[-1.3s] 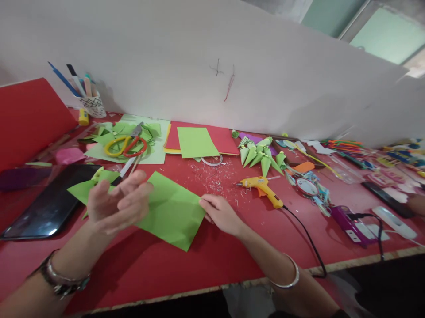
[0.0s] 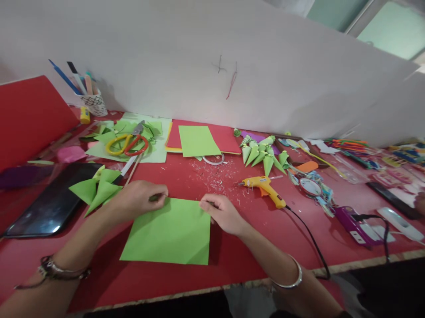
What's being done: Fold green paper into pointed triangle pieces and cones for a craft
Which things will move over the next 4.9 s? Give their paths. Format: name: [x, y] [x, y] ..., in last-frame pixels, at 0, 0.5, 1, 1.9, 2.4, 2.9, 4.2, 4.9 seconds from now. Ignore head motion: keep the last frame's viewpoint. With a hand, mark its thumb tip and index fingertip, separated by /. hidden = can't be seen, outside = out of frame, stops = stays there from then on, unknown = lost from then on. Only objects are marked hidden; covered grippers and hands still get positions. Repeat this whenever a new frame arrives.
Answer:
green paper sheet: [170, 231] [170, 227] [184, 238] [172, 244] [162, 245] [170, 247] [178, 225] [193, 248]
left hand: [159, 198]/[156, 204] [143, 172]/[146, 176] [181, 211]/[165, 224] [171, 212]/[152, 218] [166, 210]/[145, 217] [184, 212]/[183, 217] [168, 196]/[159, 206] [190, 211]/[182, 218]
right hand: [199, 203]/[204, 214] [201, 201]/[205, 212] [204, 206]/[201, 209] [205, 216]/[205, 221] [197, 211]/[191, 215] [190, 216]/[195, 222] [203, 201]/[202, 207] [199, 217]/[198, 220]

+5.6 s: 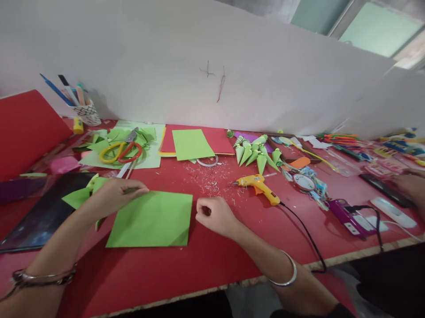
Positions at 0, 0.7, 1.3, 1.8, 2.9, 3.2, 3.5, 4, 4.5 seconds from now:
green paper sheet: [154, 219] [172, 242] [172, 231] [175, 213] [173, 191] [175, 200] [179, 207] [182, 200] [182, 225]
left hand: [149, 190]/[145, 194] [180, 210]/[184, 211] [156, 199]/[155, 205] unknown
right hand: [201, 213]/[203, 218] [189, 213]/[188, 219] [194, 205]/[197, 215] [202, 192]/[202, 201] [201, 204]/[194, 193] [190, 215]/[192, 200] [183, 225]/[188, 200] [169, 242]/[175, 218] [198, 202]/[212, 221]

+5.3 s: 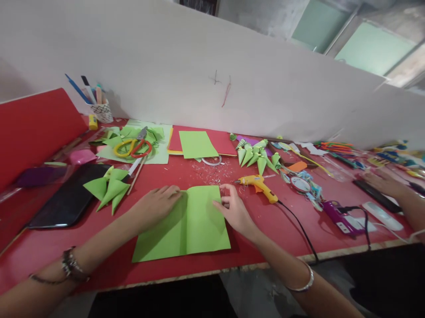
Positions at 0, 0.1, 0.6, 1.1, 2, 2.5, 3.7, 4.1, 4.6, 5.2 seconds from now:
green paper sheet: [188, 223] [188, 223] [187, 227] [190, 221] [192, 219] [211, 218] [213, 211] [213, 215] [205, 217] [205, 216]
left hand: [168, 201]/[181, 195] [174, 201]/[184, 194] [179, 202]/[188, 191] [184, 214]/[191, 196] unknown
right hand: [215, 202]/[219, 188] [216, 205]/[220, 188] [218, 215]/[217, 200] [219, 223]/[224, 202] [226, 228]/[217, 227] [231, 232]/[224, 237] [237, 221]/[223, 220] [234, 224]/[226, 226] [202, 213]/[205, 213] [200, 205]/[204, 207]

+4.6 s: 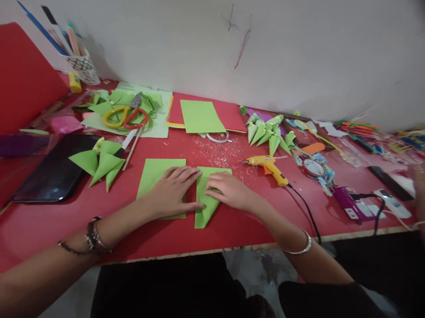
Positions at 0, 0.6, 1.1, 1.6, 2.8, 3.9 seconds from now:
green paper sheet: [208, 198] [207, 196] [207, 196] [208, 195] [190, 165] [212, 185]
left hand: [203, 206]/[203, 173] [205, 213]/[201, 173] stops
right hand: [204, 193]/[208, 193] [203, 185]/[206, 186] [202, 184]/[206, 185] [204, 183]/[205, 185] [218, 178]/[214, 186] [222, 188]/[219, 192]

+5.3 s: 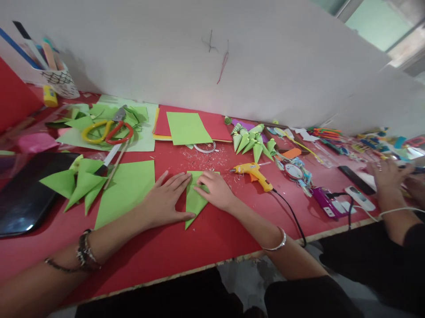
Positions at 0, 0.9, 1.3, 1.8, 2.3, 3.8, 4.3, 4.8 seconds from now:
left hand: [195, 215]/[193, 177] [191, 222]/[193, 180] stops

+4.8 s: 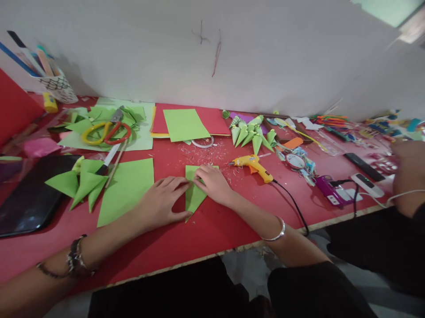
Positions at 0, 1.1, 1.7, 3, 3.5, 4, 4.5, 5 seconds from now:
left hand: [190, 212]/[192, 186] [187, 219]/[194, 190] [186, 220]/[194, 189] [191, 214]/[195, 188] [185, 215]/[192, 188] stops
right hand: [194, 181]/[197, 181] [196, 181]/[197, 179] [201, 230]/[188, 219] [204, 227]/[194, 210] [198, 235]/[187, 214] [207, 217]/[197, 205] [222, 200]/[214, 190] [225, 195]/[220, 184]

